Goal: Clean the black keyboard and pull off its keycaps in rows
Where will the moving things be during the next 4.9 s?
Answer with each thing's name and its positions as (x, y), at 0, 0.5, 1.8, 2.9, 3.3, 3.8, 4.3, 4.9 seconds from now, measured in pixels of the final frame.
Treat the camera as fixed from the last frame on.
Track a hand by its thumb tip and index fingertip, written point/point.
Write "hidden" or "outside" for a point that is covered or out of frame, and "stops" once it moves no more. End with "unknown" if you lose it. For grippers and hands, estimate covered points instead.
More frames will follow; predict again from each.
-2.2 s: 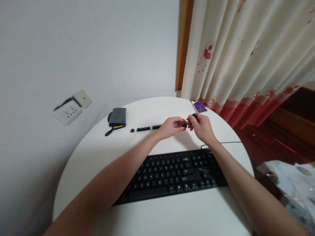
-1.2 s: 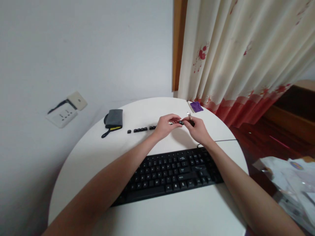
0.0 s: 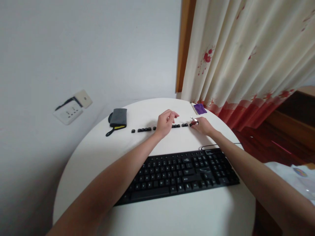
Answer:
wire keycap puller with black handle: (196, 121) (196, 121) (195, 122) (178, 127) (172, 130) (157, 151) (146, 161) (144, 157)
black keycap: hidden hidden hidden (99, 198) (99, 198) (99, 198) (99, 198) (110, 176)
left hand: (175, 112)/(179, 118) (176, 113)/(177, 123) (177, 113)/(178, 123) (126, 158)/(118, 158) (132, 177)/(134, 164) (150, 150)/(148, 154) (150, 145)/(151, 148) (150, 144)/(150, 147)
right hand: (192, 127)/(191, 125) (192, 127)/(192, 125) (191, 127)/(191, 126) (171, 127)/(168, 132) (168, 132)/(165, 138) (154, 147)/(148, 152) (139, 166)/(139, 169) (140, 159)/(145, 168)

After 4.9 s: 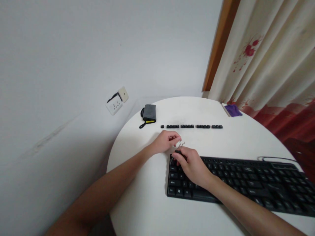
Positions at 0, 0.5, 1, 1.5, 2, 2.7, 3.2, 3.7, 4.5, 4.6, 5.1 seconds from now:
wire keycap puller with black handle: (178, 151) (200, 138) (200, 140) (201, 137) (201, 139) (200, 140) (199, 141) (198, 141) (198, 141) (198, 141) (184, 155)
black keycap: (173, 163) (189, 146) (194, 143) (198, 148) (166, 127) (162, 130) stops
left hand: (180, 139)/(180, 142) (181, 136)/(183, 140) (189, 149)/(191, 141) (190, 151)/(196, 149) (166, 130)/(163, 127) (162, 134)/(158, 132) (162, 132)/(159, 131) (162, 132)/(159, 130) (162, 132)/(159, 131) (162, 131)/(159, 131) (174, 134)/(174, 137)
right hand: (174, 152)/(178, 162) (194, 137)/(191, 144) (195, 139)/(192, 144) (197, 138)/(194, 144) (197, 138)/(193, 146) (196, 140)/(193, 149) (194, 141)/(192, 150) (194, 141)/(192, 150) (193, 141)/(192, 151) (193, 142)/(193, 151) (181, 157)/(185, 164)

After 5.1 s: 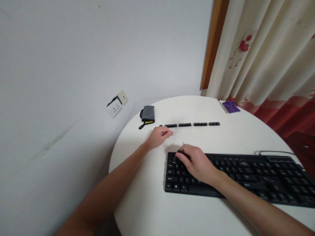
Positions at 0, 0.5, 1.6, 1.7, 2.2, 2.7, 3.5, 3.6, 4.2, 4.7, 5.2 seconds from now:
wire keycap puller with black handle: (180, 152) (179, 152) (195, 137) (195, 137) (196, 136) (195, 136) stops
black keycap: (175, 161) (175, 161) (183, 143) (184, 144) (187, 146) (170, 132) (164, 131) stops
left hand: (171, 133)/(172, 136) (171, 132)/(172, 136) (186, 148)/(187, 141) (187, 149)/(188, 141) (187, 149)/(191, 146) (173, 135)/(171, 131) (165, 133)/(163, 121) (164, 132)/(162, 120) (164, 131)/(160, 119) (164, 131)/(158, 119) (163, 132)/(158, 122)
right hand: (177, 154)/(181, 161) (175, 154)/(182, 162) (190, 137)/(189, 143) (190, 136)/(189, 144) (191, 136)/(191, 144) (191, 135)/(189, 144) (191, 136)/(188, 146) stops

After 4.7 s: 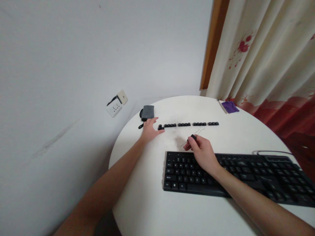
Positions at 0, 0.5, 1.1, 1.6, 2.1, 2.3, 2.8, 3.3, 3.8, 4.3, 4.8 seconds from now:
wire keycap puller with black handle: (193, 137) (193, 138) (192, 138) (192, 138) (192, 139) (192, 138) (192, 138) (171, 132) (169, 131) (168, 131) (181, 129)
left hand: (163, 131)/(158, 119) (162, 131)/(157, 122) (162, 131)/(158, 123) (162, 131)/(158, 123) (162, 131)/(158, 123) (162, 131)/(158, 123) (161, 130)/(157, 122) (161, 132)/(158, 122) (161, 132)/(158, 122) (161, 132)/(157, 122) (156, 123)/(155, 121)
right hand: (189, 137)/(186, 146) (188, 137)/(186, 146) (187, 138)/(186, 147) (187, 138)/(186, 147) (188, 138)/(186, 148) (188, 138)/(186, 148) (187, 139)/(185, 148) (167, 130)/(167, 137) (164, 129)/(165, 136) (164, 130)/(165, 136) (176, 129)/(177, 138)

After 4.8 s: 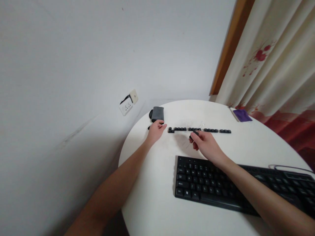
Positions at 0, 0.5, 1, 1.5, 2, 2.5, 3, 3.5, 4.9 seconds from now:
wire keycap puller with black handle: (195, 134) (197, 153) (194, 152) (199, 148) (209, 141) (214, 138) stops
black keycap: (190, 165) (190, 165) (190, 165) (191, 162) (196, 149) (203, 148) (178, 131) stops
left hand: (167, 125)/(165, 123) (187, 140)/(188, 142) (189, 144)/(190, 147) (191, 145)/(191, 150) (198, 153)/(201, 146) (206, 151)/(208, 150) (181, 134)/(181, 131) (178, 135)/(176, 133) (175, 133)/(175, 122)
right hand: (190, 133)/(190, 142) (194, 155)/(199, 164) (192, 154)/(196, 163) (196, 148)/(196, 158) (206, 141)/(203, 147) (211, 138)/(208, 146) (213, 136)/(209, 145) (213, 136)/(209, 145) (211, 138)/(207, 147)

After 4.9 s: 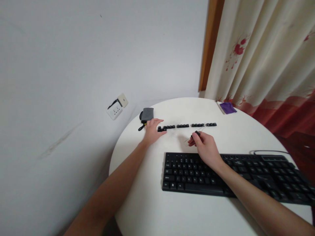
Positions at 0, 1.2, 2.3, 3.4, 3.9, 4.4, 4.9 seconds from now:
wire keycap puller with black handle: (197, 134) (196, 134) (183, 147) (195, 134) stops
black keycap: (182, 161) (182, 161) (182, 161) (185, 142) (187, 142) (189, 144) (184, 137)
left hand: (165, 132)/(163, 121) (164, 132)/(163, 119) (179, 139)/(180, 141) (187, 146)/(188, 141) (187, 145)/(187, 141) (188, 145)/(191, 144) (185, 140)/(186, 137)
right hand: (193, 132)/(191, 142) (192, 133)/(190, 142) (180, 149)/(184, 158) (192, 134)/(190, 142) stops

